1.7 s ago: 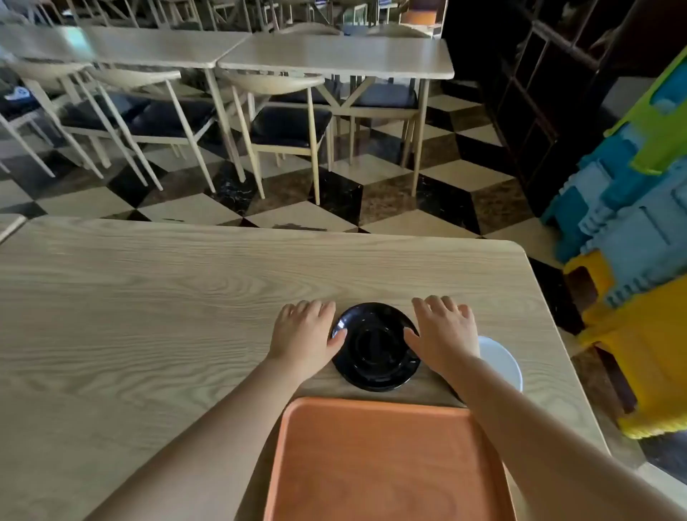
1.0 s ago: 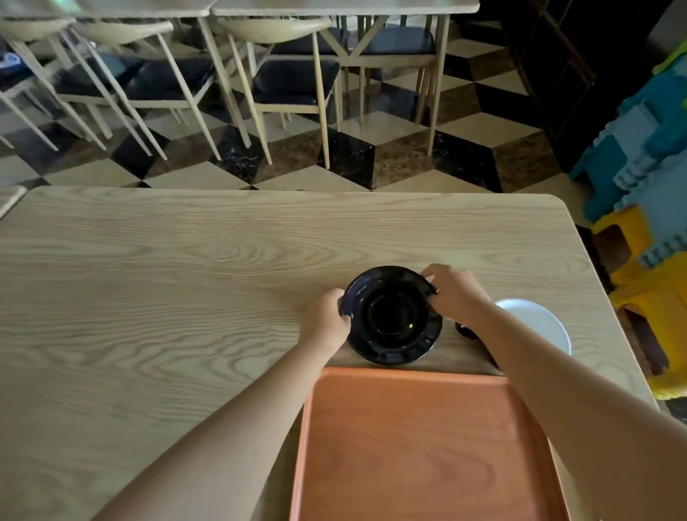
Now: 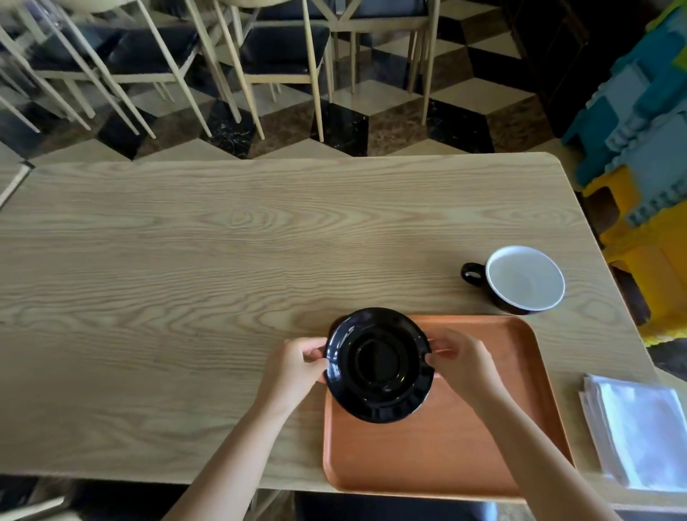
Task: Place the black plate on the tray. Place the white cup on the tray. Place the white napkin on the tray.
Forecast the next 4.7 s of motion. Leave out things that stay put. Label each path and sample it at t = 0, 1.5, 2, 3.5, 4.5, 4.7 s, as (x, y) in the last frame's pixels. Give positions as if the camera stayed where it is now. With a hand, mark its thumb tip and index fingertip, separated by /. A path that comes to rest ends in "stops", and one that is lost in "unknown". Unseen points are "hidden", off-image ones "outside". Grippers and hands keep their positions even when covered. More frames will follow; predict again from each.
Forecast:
white cup with black exterior: (523, 279) (523, 279) (520, 280) (508, 335) stops
folded white napkin: (638, 432) (638, 432) (638, 432) (638, 432) (638, 432) (658, 437)
left hand: (323, 365)/(346, 344) (438, 274)/(432, 245) (484, 306)/(486, 268) (487, 363)/(471, 335) (624, 502)/(602, 452) (626, 511)/(608, 461)
right hand: (431, 362)/(416, 340) (516, 295)/(523, 262) (529, 319)/(541, 281) (531, 386)/(530, 332) (624, 473)/(643, 422) (645, 471)/(656, 429)

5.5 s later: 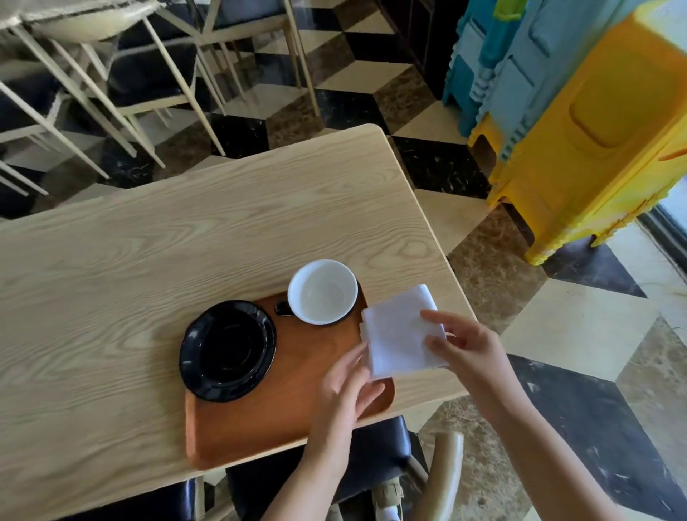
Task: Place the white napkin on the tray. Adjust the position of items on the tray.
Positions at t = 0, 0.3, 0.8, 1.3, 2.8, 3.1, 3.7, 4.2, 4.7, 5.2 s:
black saucer plate: (228, 350) (228, 350) (228, 350) (228, 350) (222, 368) (219, 381) (210, 382) (206, 378) stops
white cup with black exterior: (322, 292) (322, 292) (322, 292) (322, 292) (322, 292) (322, 292) (322, 292) (322, 292) (321, 294) (304, 304)
folded white napkin: (403, 332) (348, 363) (339, 375) stops
left hand: (377, 365)/(375, 345) (332, 391)/(319, 360) (326, 414)/(316, 374) (333, 435)/(328, 393) (216, 427)/(215, 408) (216, 439)/(215, 422) (210, 421)/(216, 404) (294, 306)/(275, 279) (294, 300)/(291, 290) (275, 312)/(272, 300)
right hand: (429, 341)/(418, 316) (377, 377)/(365, 346) (377, 410)/(365, 377) (369, 388)/(360, 369) (275, 400)/(270, 382) (269, 409)/(272, 393) (261, 402)/(269, 384) (342, 292)/(346, 259) (354, 286)/(341, 259) (340, 294)/(325, 270)

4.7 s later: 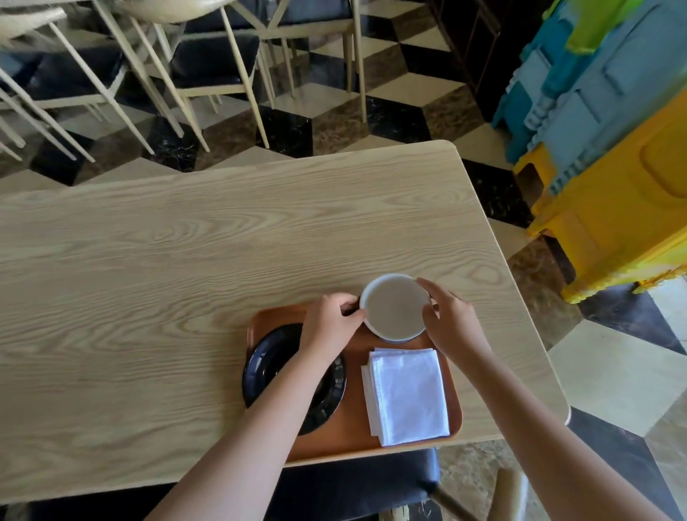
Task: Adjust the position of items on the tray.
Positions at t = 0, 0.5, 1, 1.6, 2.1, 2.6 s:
white cup with black exterior: (395, 307) (377, 315) stops
folded white napkin: (407, 395) (407, 395) (407, 395) (400, 394) (395, 395) (394, 421)
left hand: (365, 309)/(360, 298) (346, 319)/(340, 305) (401, 416)/(400, 382) (396, 428)/(392, 385) (390, 434)/(385, 389) (355, 380)/(346, 367)
right hand: (430, 305)/(417, 274) (415, 310)/(399, 283) (433, 405)/(429, 364) (417, 404)/(417, 374) (411, 405)/(409, 377) (397, 371)/(403, 344)

